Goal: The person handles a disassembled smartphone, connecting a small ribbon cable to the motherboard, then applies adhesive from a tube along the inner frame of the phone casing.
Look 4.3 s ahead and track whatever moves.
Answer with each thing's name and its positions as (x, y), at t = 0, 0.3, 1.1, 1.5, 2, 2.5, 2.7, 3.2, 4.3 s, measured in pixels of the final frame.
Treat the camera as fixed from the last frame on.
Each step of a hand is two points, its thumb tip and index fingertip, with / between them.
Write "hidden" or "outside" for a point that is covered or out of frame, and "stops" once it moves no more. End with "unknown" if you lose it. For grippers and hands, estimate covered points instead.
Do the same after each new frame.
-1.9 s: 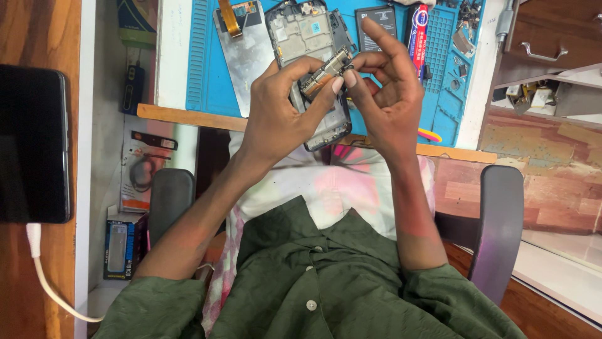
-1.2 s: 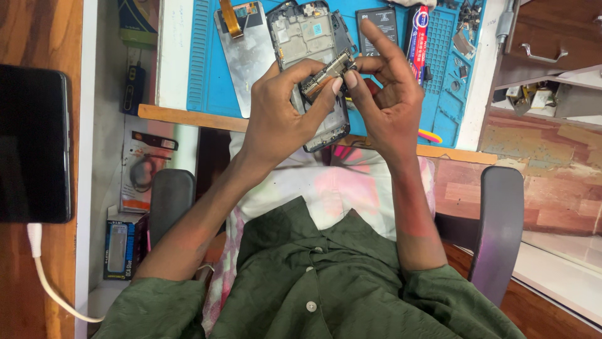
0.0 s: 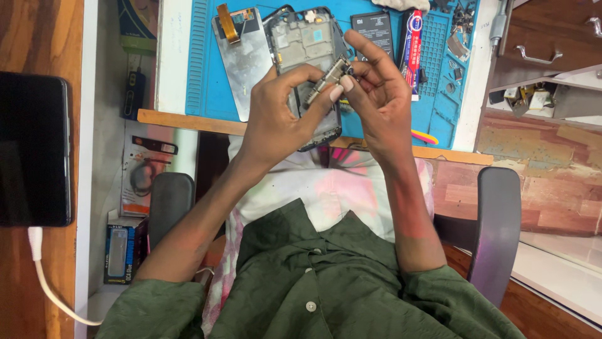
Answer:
grey phone inner frame: (306, 75) (314, 79) (321, 91) (332, 109) (339, 107) (337, 112) (335, 112) (333, 114) (331, 119)
phone motherboard with cameras: (329, 79) (375, 58) (373, 74) (350, 71) (351, 71) (344, 70) (342, 68) (332, 69) (348, 82)
left hand: (336, 91)/(325, 81) (334, 79)/(334, 37) (327, 83)/(295, 17) (337, 102)/(319, 23) (347, 94)/(329, 20) (344, 94)/(329, 26) (341, 90)/(327, 27) (337, 88)/(324, 30) (316, 74)/(337, 46)
right hand: (342, 81)/(352, 37) (387, 63)/(396, 29) (382, 65)/(392, 28) (363, 58)/(372, 10) (362, 58)/(394, 14) (357, 53)/(396, 20) (360, 58)/(375, 34) (346, 70)/(346, 48) (337, 78)/(344, 58)

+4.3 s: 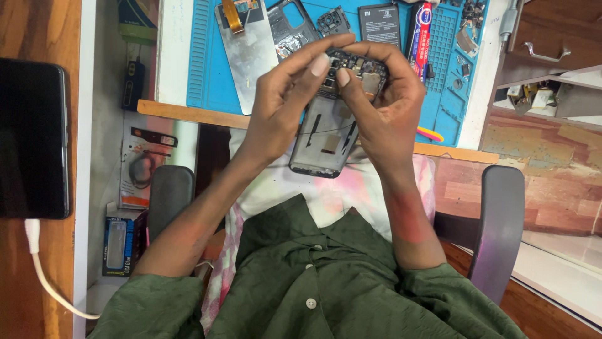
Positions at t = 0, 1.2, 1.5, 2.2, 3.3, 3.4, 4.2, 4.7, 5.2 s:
grey phone inner frame: (334, 115) (332, 105) (334, 107) (337, 116) (339, 108) (335, 114) (315, 91) (299, 64) (286, 63)
phone motherboard with cameras: (352, 77) (344, 62) (346, 63) (341, 71) (342, 61) (334, 67) (311, 62) (277, 43) (259, 32)
left hand: (320, 68)/(342, 40) (322, 64)/(327, 21) (329, 78)/(325, 14) (313, 60)/(329, 40) (326, 75)/(320, 18) (332, 80)/(321, 14) (321, 67)/(298, 5) (287, 46)/(276, 18) (270, 35)/(253, 3)
right hand: (341, 72)/(349, 52) (368, 66)/(355, 53) (371, 66)/(358, 60) (369, 68)/(355, 58) (361, 79)/(365, 32) (356, 85)/(358, 34) (332, 96)/(345, 47) (289, 125)/(300, 115) (302, 103)/(307, 105)

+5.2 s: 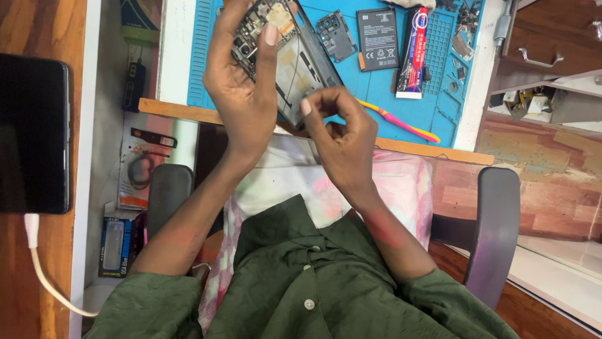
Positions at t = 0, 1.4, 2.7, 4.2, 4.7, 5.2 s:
grey phone inner frame: (288, 64) (291, 79) (283, 68) (297, 105) stops
phone motherboard with cameras: (262, 33) (271, 37) (252, 31) (290, 65) stops
left hand: (272, 36)/(256, 5) (282, 36)/(271, 15) (260, 28)/(248, 15) (308, 57)/(306, 36) stops
right hand: (303, 104)/(308, 106) (355, 104)/(351, 109) (338, 109)/(340, 91) (326, 73)/(329, 73) (326, 77)/(328, 76) (324, 84)/(328, 74)

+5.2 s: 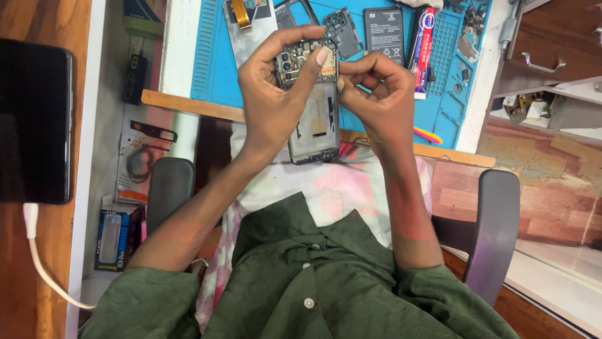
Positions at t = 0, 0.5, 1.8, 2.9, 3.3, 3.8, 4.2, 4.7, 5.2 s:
grey phone inner frame: (310, 102) (311, 104) (294, 75) (312, 53) (315, 52) (321, 50) (319, 48) stops
phone motherboard with cameras: (305, 63) (305, 62) (267, 35) (279, 25) (284, 24) (286, 23) (286, 21) (286, 23) (283, 13)
left hand: (324, 55)/(321, 32) (320, 54)/(315, 27) (276, 23)/(262, 10) (252, 10)/outside (258, 11)/outside (264, 23)/outside (263, 15)/outside (262, 17)/outside (313, 43)/outside
right hand: (337, 82)/(341, 72) (340, 99)/(342, 70) (337, 114)/(326, 80) (376, 78)/(354, 65) (379, 73)/(358, 59) (388, 71)/(377, 40) (375, 75)/(370, 40) (366, 80)/(361, 44) (378, 79)/(365, 47)

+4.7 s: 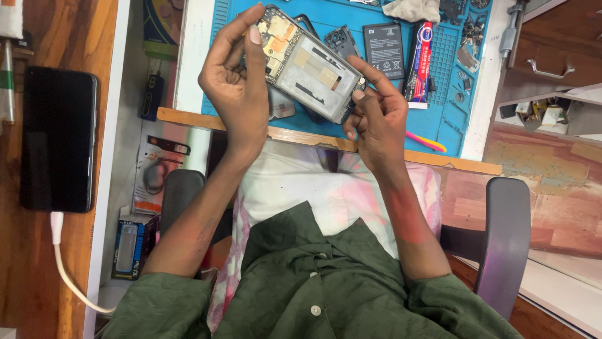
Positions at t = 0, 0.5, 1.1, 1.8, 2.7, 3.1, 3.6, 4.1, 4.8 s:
grey phone inner frame: (307, 66) (306, 62) (312, 66) (311, 67) (312, 62) (309, 60) (311, 61) (297, 58) (304, 59)
phone motherboard with cameras: (277, 43) (273, 35) (286, 39) (283, 40) (285, 36) (279, 34) (281, 34) (263, 30) (275, 31)
left hand: (255, 39)/(256, 13) (302, 60)/(253, 15) (309, 65)/(272, 18) (308, 65)/(269, 16) (297, 56)/(271, 14) (293, 52)/(262, 10) (294, 52)/(269, 11) (279, 43)/(246, 3) (290, 52)/(262, 9)
right hand: (356, 91)/(351, 58) (367, 90)/(354, 61) (367, 89)/(355, 75) (367, 90)/(356, 77) (368, 86)/(359, 69) (357, 91)/(353, 66) (353, 95)/(352, 68) (351, 99)/(351, 55) (349, 95)/(350, 64)

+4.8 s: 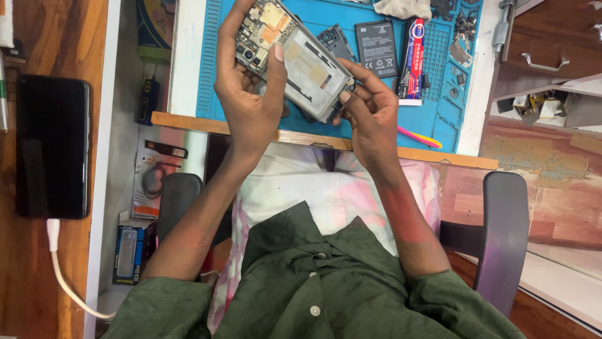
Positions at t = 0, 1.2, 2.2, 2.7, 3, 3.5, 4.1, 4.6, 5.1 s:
grey phone inner frame: (293, 59) (303, 45) (283, 56) (310, 37) (308, 37) (308, 46) (239, 72) (229, 71) (213, 85)
phone motherboard with cameras: (262, 33) (279, 12) (263, 13) outside outside outside (205, 34) (194, 26) (193, 36)
left hand: (278, 53)/(248, 11) (294, 57)/(253, 8) (277, 49)/(243, 7) (320, 95)/(275, 17) (319, 93)/(272, 18) (313, 79)/(277, 16) (170, 44)/(213, 8) (185, 31)/(210, 41) (171, 51)/(226, 36)
right hand: (341, 94)/(341, 63) (348, 87)/(348, 57) (322, 111)/(320, 84) (341, 95)/(337, 63) (347, 91)/(337, 61) (343, 97)/(333, 70) (320, 112)/(319, 86) (335, 93)/(335, 78) (286, 63)/(288, 51)

